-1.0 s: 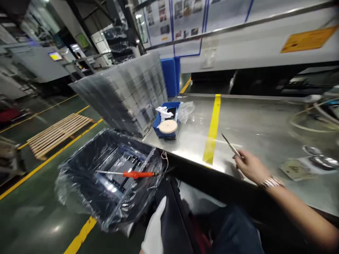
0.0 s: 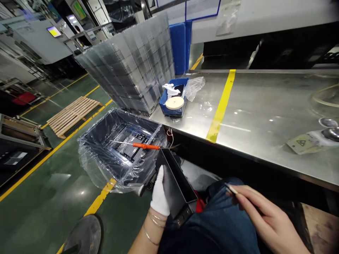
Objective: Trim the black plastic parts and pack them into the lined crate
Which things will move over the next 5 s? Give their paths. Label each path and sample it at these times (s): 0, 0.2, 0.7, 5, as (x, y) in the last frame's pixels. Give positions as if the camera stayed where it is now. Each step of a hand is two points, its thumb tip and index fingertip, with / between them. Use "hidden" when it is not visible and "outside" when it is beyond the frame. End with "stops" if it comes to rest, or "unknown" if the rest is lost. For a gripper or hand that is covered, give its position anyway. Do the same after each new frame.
black plastic housing: (176, 186) (175, 186) (171, 181) hidden
slim metal trimming knife: (234, 191) (212, 218) (208, 204) (207, 190)
left hand: (164, 167)/(177, 166) (163, 167)/(172, 165) (155, 166)/(168, 163) unknown
right hand: (235, 198)/(226, 193) (217, 221)/(216, 231) (218, 213)/(209, 200) (221, 202)/(212, 191)

